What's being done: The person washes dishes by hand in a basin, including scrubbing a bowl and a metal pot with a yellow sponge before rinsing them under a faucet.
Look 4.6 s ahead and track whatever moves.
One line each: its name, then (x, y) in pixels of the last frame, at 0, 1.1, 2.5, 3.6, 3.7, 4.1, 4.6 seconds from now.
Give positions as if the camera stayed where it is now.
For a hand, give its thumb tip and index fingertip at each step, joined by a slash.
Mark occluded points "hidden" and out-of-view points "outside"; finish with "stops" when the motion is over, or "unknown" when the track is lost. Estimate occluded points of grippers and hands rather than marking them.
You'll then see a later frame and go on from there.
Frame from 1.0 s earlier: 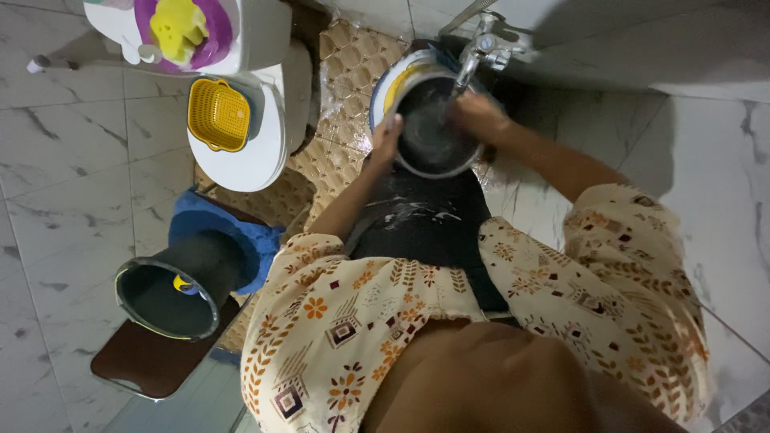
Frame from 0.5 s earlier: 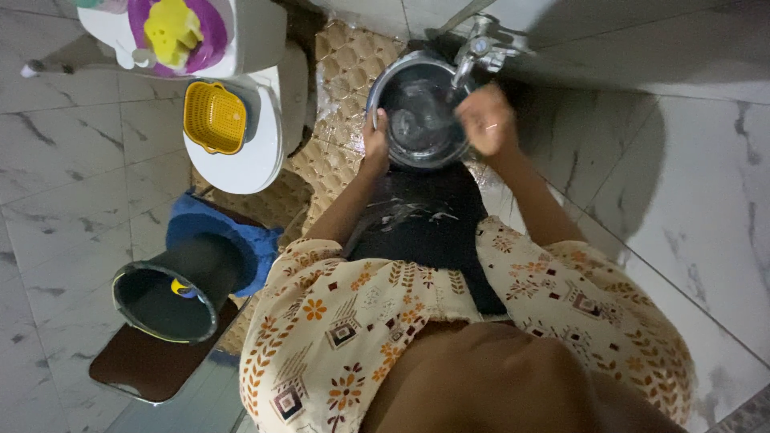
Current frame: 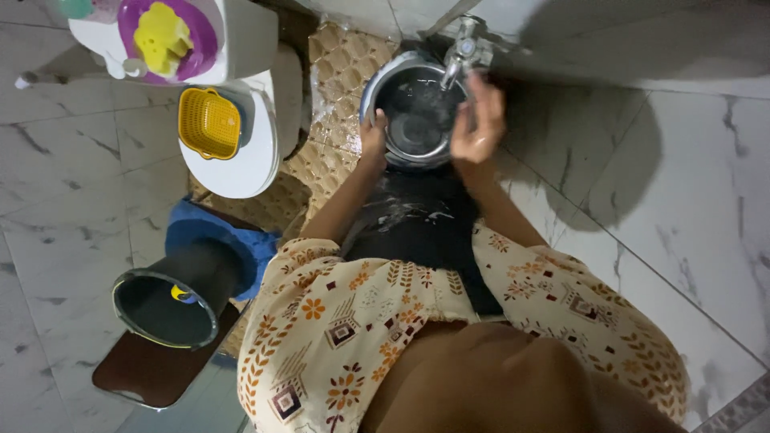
stainless steel bowl: (415, 112) (419, 127) (375, 232) (323, 218) (328, 213) (323, 213) (308, 222)
left hand: (381, 110)/(382, 104) (377, 129)/(370, 120) (326, 271)/(340, 246) (349, 263)/(327, 267) (356, 256)/(330, 262) (358, 253)/(329, 259) (357, 262)/(329, 263)
right hand: (467, 98)/(474, 70) (460, 115)/(448, 121) (430, 221)/(422, 225) (361, 220)/(354, 221) (358, 205)/(349, 207) (350, 199)/(340, 201) (353, 215)/(345, 214)

